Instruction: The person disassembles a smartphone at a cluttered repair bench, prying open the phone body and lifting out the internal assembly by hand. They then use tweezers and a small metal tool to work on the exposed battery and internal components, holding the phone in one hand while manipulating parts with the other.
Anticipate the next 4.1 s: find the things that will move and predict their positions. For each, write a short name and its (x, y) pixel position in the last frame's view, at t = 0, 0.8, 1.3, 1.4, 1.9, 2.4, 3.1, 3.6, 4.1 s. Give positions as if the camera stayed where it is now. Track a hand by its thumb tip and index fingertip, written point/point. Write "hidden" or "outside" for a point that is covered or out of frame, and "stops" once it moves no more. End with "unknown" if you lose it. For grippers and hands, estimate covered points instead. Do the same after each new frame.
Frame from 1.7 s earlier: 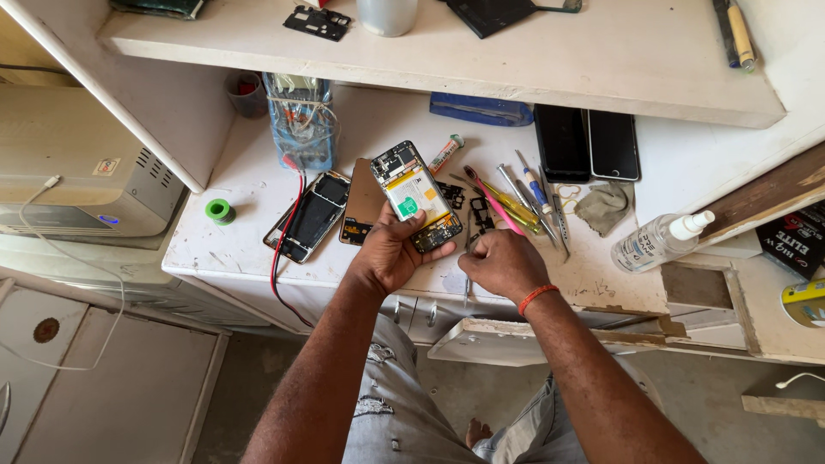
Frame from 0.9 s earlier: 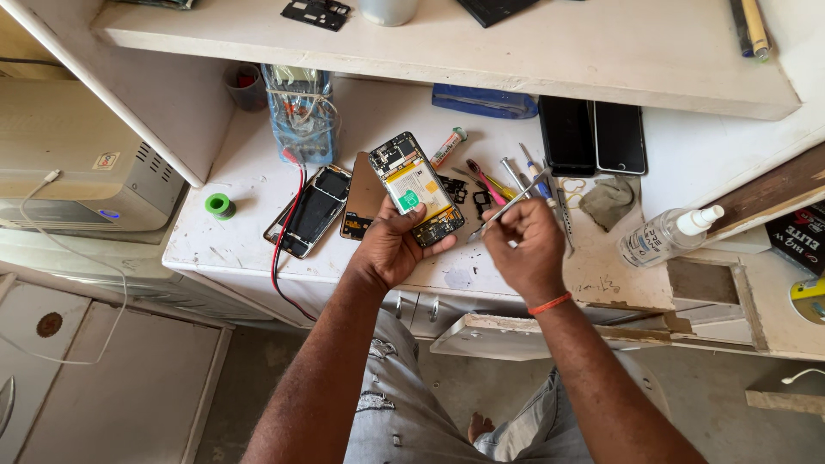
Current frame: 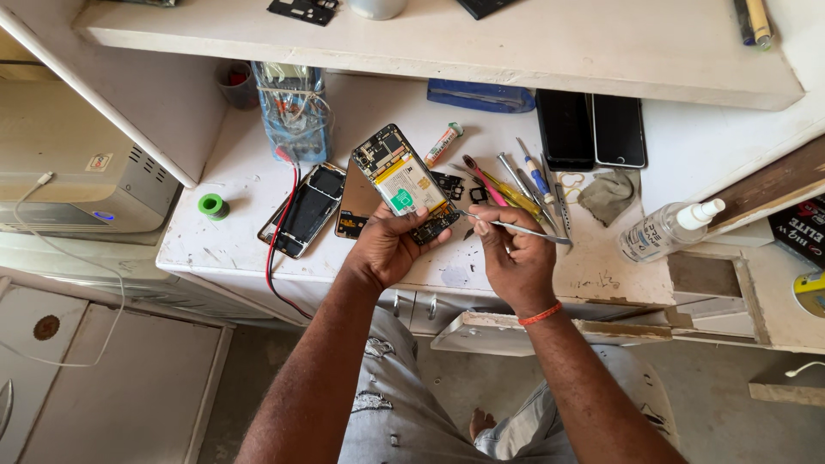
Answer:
thin metal pry tool: (513, 228) (507, 237) (517, 222) (518, 219) (517, 222) (515, 216) (503, 192) (497, 172) (507, 180)
right hand: (481, 223)/(482, 215) (477, 229)/(476, 221) (488, 219)/(491, 211) (489, 217)/(492, 209) (489, 218)/(493, 212) (486, 215)/(491, 208) (474, 200)/(478, 190) (465, 193)/(468, 185) (473, 198)/(477, 190)

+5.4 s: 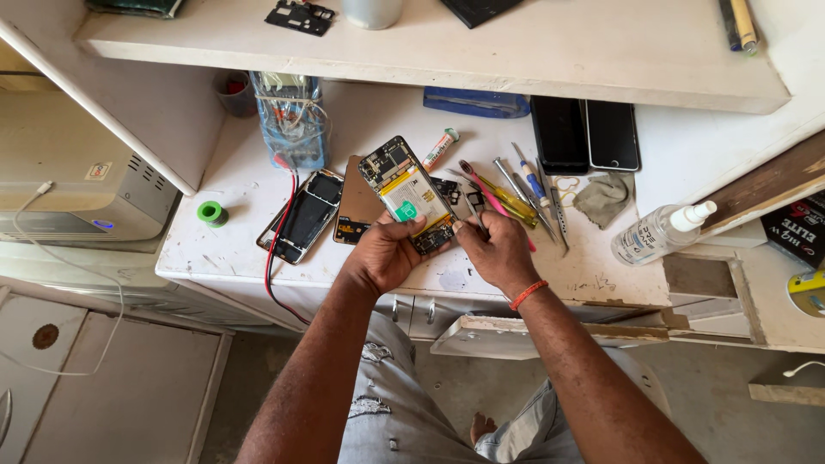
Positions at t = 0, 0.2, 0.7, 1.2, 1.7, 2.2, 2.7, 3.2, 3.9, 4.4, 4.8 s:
opened smartphone chassis with battery: (410, 196) (409, 196) (411, 197) (418, 200) (421, 206) (421, 208) (422, 214) (426, 221) stops
thin metal pry tool: (478, 222) (477, 220) (472, 226) (478, 226) (470, 230) (469, 227) (473, 233) (471, 232) (461, 188) (459, 189) (490, 233)
left hand: (421, 217)/(427, 197) (422, 218)/(432, 199) (425, 219)/(432, 198) (417, 205)/(427, 194) (401, 195)/(423, 189) (375, 187)/(420, 183) (414, 212)/(421, 192) (421, 216)/(423, 206) (421, 215)/(430, 213) (430, 221)/(432, 212) (424, 215)/(424, 207)
right hand: (458, 226)/(467, 239) (459, 227)/(465, 241) (455, 224)/(472, 244) (463, 224)/(477, 249) (466, 231)/(474, 245) (464, 230)/(473, 244) (465, 235)/(471, 246) (463, 236)/(477, 251) (439, 200)/(448, 199) (441, 199)/(454, 207) (460, 237)/(474, 246)

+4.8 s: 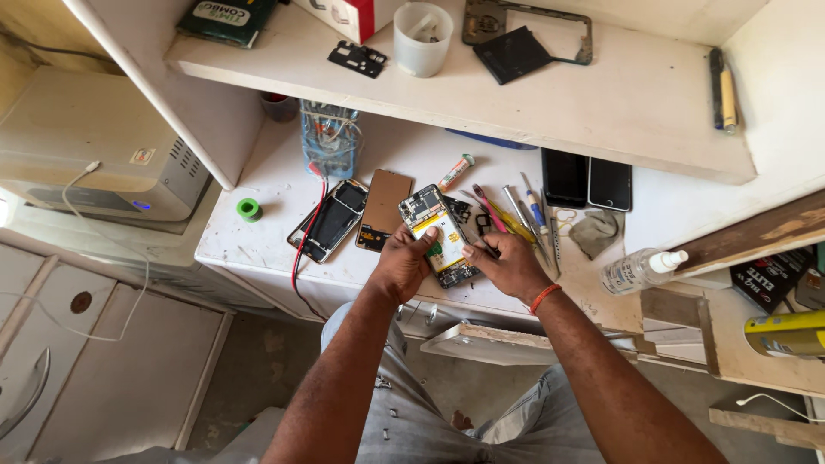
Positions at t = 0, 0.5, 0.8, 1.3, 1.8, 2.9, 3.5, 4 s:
opened smartphone chassis with battery: (438, 236) (429, 231) (418, 236) (416, 235) (414, 236) (440, 218) (432, 231) (430, 230)
left hand: (434, 227)/(434, 219) (430, 219)/(440, 225) (412, 227)/(445, 225) (420, 224)/(435, 218) (403, 217)/(430, 213) (435, 227)/(443, 229) (429, 224)/(438, 225) (425, 221)/(433, 219)
right hand: (465, 250)/(475, 259) (443, 258)/(455, 253) (479, 248)/(482, 238) (536, 238)/(539, 217) (451, 244)/(444, 245) (469, 234)/(466, 231) (481, 207)/(481, 212) (481, 206)/(473, 212)

